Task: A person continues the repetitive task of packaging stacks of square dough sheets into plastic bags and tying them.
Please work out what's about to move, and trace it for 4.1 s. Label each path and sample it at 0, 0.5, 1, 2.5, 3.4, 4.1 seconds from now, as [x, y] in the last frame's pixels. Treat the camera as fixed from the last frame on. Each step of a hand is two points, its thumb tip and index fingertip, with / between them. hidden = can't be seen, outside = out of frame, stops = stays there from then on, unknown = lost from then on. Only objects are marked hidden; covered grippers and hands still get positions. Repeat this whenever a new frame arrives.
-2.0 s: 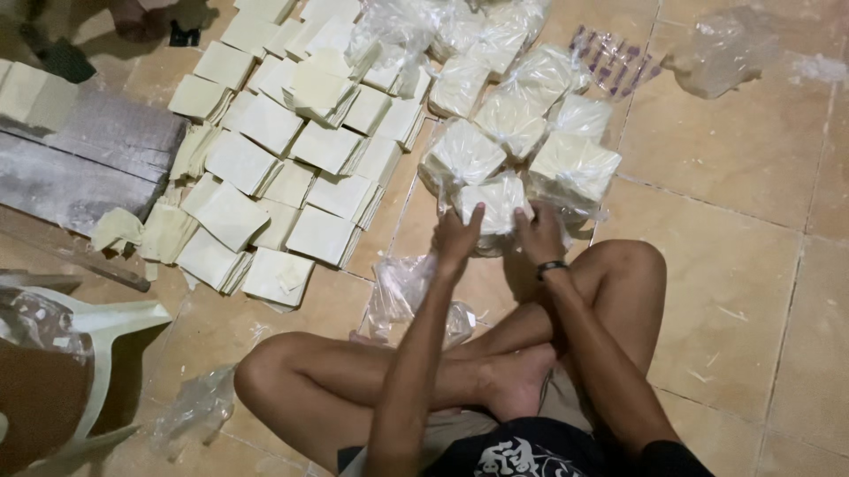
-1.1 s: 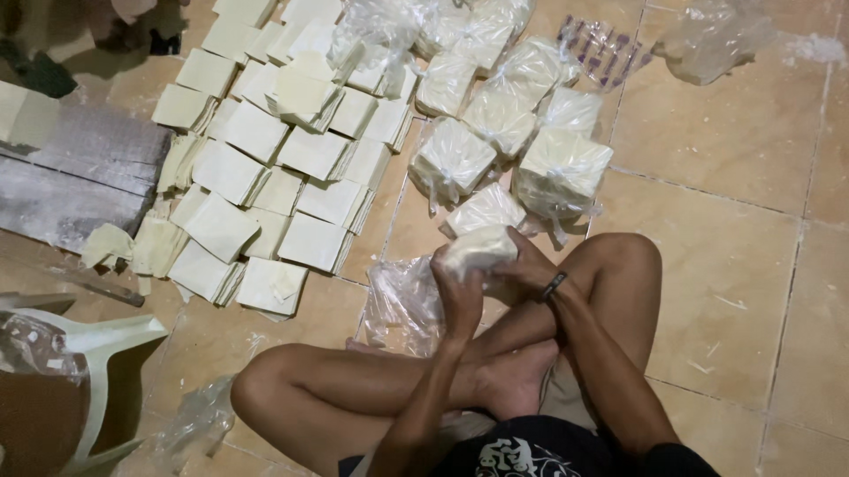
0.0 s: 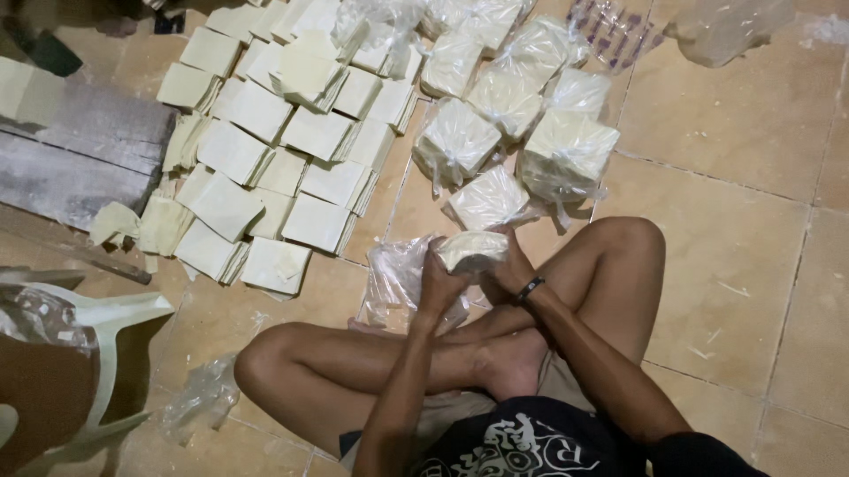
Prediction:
bagged stack of dough sheets: [474, 250] [474, 249] [549, 188] [609, 123] stops
left hand: [476, 284]/[452, 246] [487, 293]/[471, 260] [569, 170]/[510, 154] [583, 138]/[541, 139] [496, 196]/[460, 196] [463, 196]/[462, 187]
right hand: [483, 271]/[496, 242] [485, 267]/[484, 237] [554, 193]/[587, 174] [645, 122]/[679, 110] [477, 204]/[500, 175] [526, 164]/[491, 186]

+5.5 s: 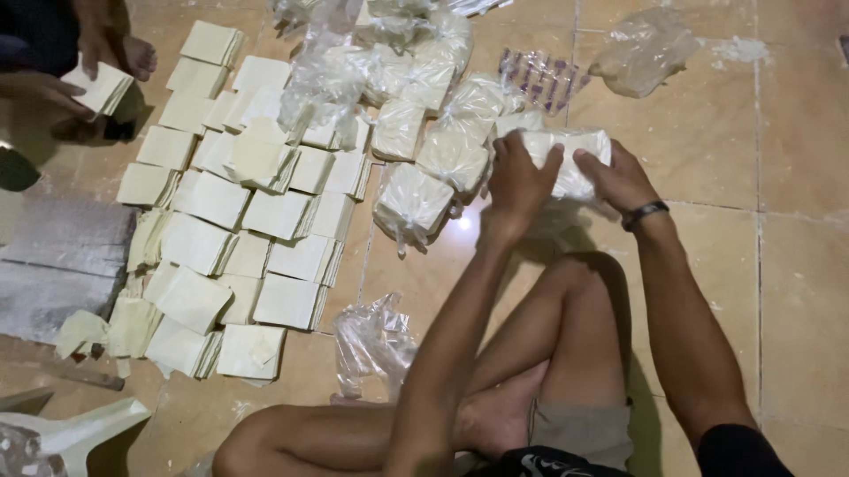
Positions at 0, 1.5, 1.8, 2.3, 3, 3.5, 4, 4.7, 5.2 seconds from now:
bagged stack of dough sheets: [454, 155] [454, 155] [451, 145] [450, 149] [438, 159] [447, 203] [450, 195] [472, 145] [473, 143]
pile of bagged dough sheets: [413, 203] [413, 203] [413, 203] [413, 203] [413, 203] [413, 203] [446, 228] [449, 172] [454, 177]
left hand: [563, 156]/[523, 144] [404, 161]/[386, 167] [432, 143]/[412, 165] [449, 144]/[422, 159] [431, 162]/[391, 166] [440, 214]/[410, 222] [433, 177]/[414, 218] [447, 117]/[433, 126] [406, 146]/[404, 163]
right hand: [570, 160]/[583, 153] [430, 167]/[470, 164] [455, 152]/[467, 172] [456, 155]/[469, 175] [460, 152]/[457, 154] [443, 210]/[469, 201] [458, 203]/[456, 225] [460, 150]/[456, 167] [452, 217]/[455, 225]

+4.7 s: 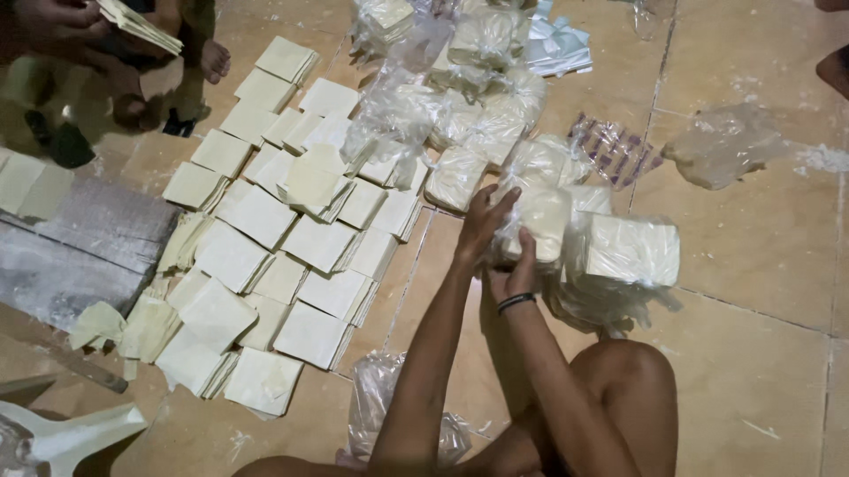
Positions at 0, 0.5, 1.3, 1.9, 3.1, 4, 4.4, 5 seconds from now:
bagged stack of dough sheets: [455, 179] [455, 179] [453, 169] [528, 171] [542, 215] stops
clear plastic bag: [378, 400] [378, 400] [378, 400] [378, 400] [393, 467] [397, 442] [422, 455] [426, 414]
clear plastic bag: hidden hidden hidden hidden [426, 457] [507, 338] stops
left hand: [524, 195]/[500, 193] [469, 210]/[460, 222] [455, 172]/[434, 183] [546, 194]/[495, 184] [399, 411]/[378, 390] [395, 383]/[391, 378] [396, 376]/[394, 364] [396, 407]/[393, 400]
right hand: [528, 227]/[515, 238] [501, 287]/[499, 292] [467, 259]/[466, 255] [562, 202]/[545, 201] [432, 437]/[444, 409] [463, 404]/[460, 350] [454, 402]/[447, 406] [500, 348]/[503, 350]

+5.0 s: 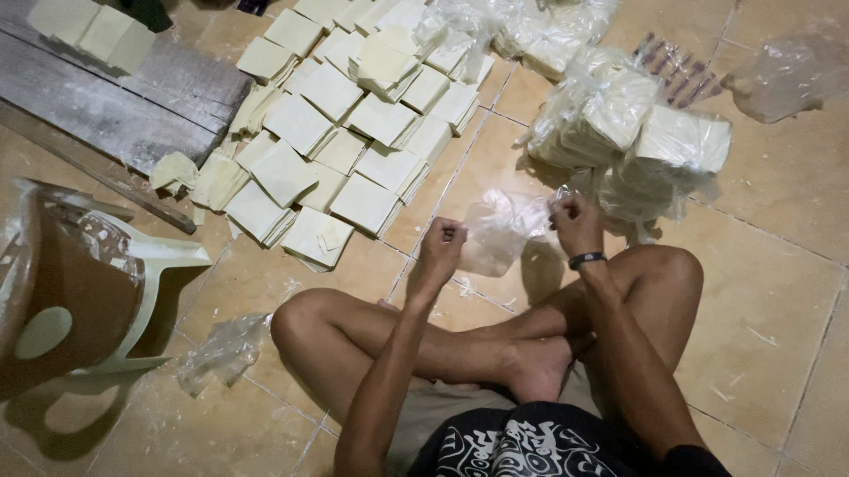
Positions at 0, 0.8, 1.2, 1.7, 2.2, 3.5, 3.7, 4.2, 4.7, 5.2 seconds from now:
clear plastic bag: [499, 232] [487, 237] [444, 252] [396, 261] [397, 268] [412, 280] stops
stack of square dough sheets: [365, 203] [365, 203] [365, 203] [365, 203] [365, 203] [354, 204] [353, 201] [397, 216] [492, 255] [541, 266]
left hand: [466, 236]/[461, 235] [462, 224]/[463, 217] [407, 211]/[407, 208] [382, 272]/[380, 279] [355, 225]/[365, 241] [359, 229]/[368, 242] [336, 220]/[358, 240] [367, 209]/[371, 233] [511, 255]/[498, 252] [480, 279]/[480, 239]
right hand: [556, 215]/[558, 217] [496, 242]/[486, 233] [473, 260]/[457, 224] [392, 209]/[400, 222] [369, 199]/[393, 215] [343, 208]/[379, 208] [354, 208]/[384, 212] [386, 215]/[435, 224] [503, 248]/[486, 249] [549, 266]/[535, 257]

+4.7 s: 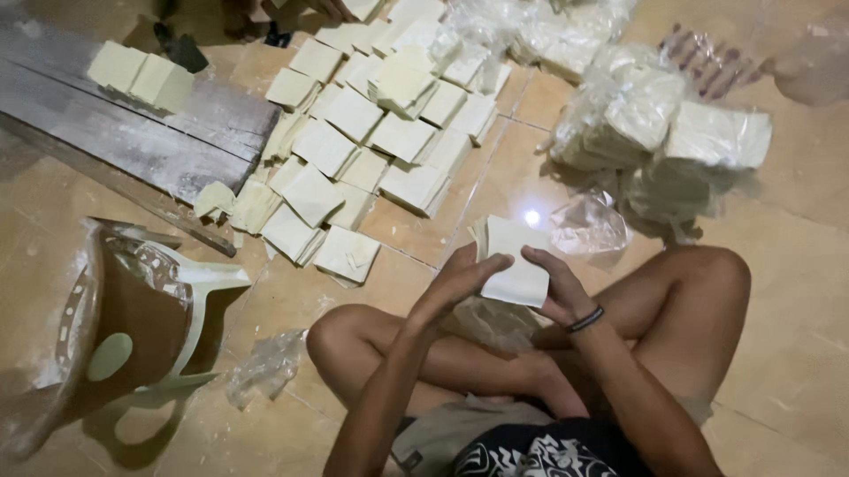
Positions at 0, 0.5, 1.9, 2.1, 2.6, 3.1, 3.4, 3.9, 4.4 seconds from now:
clear plastic bag: [491, 322] [491, 322] [463, 253] [458, 256] [455, 259] [448, 272] [462, 268] [473, 255] [457, 251]
stack of square dough sheets: [513, 261] [567, 268] [527, 286] [517, 301] [501, 310] [498, 302] [512, 289] [543, 305] [505, 305]
left hand: [527, 265]/[516, 261] [501, 287]/[500, 246] [456, 319]/[432, 284] [446, 296]/[442, 297] [462, 291]/[466, 283] [469, 301]/[479, 292] [456, 318]/[445, 296] [456, 270]/[450, 272] [465, 281]/[468, 278]
right hand: [524, 253]/[507, 255] [573, 270]/[559, 260] [536, 281]/[527, 301] [528, 294]/[521, 318] [506, 316]/[495, 300] [501, 311]/[491, 305] [517, 295]/[505, 295] [546, 313]/[536, 299] [512, 312]/[497, 314]

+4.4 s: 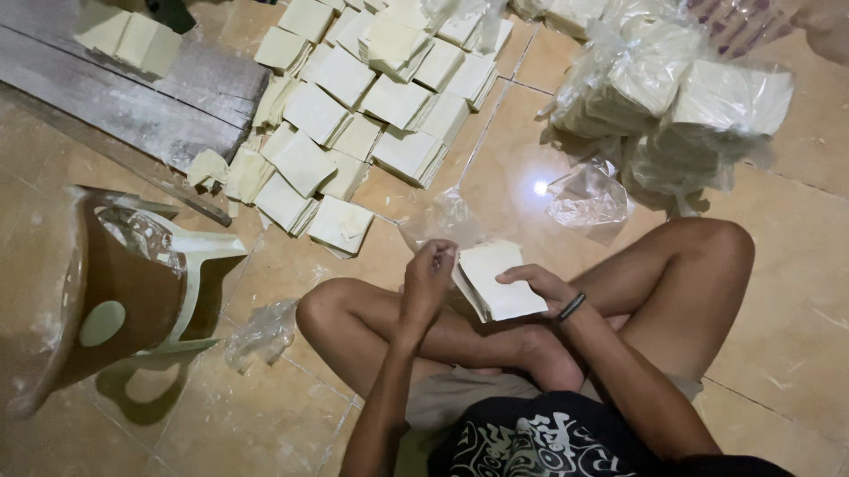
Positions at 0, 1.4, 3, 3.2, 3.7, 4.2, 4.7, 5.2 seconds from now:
clear plastic bag: [443, 225] [500, 244] [559, 253] [567, 247] [564, 232] [533, 228] [512, 235] [510, 249]
stack of square dough sheets: [499, 280] [507, 240] [551, 239] [561, 231] [549, 215] [517, 216] [504, 218] [506, 229]
left hand: [451, 256]/[456, 253] [538, 328]/[518, 308] [502, 247]/[527, 273] [531, 263]/[540, 277] [546, 296]/[544, 294] [542, 280]/[535, 283] [519, 299]/[495, 281] [495, 330]/[489, 318]
right hand: [504, 287]/[490, 289] [512, 249]/[509, 243] [553, 232]/[523, 247] [564, 230]/[545, 256] [567, 229]/[541, 266] [539, 266]/[511, 261] [515, 273]/[517, 252] [527, 296]/[564, 260]

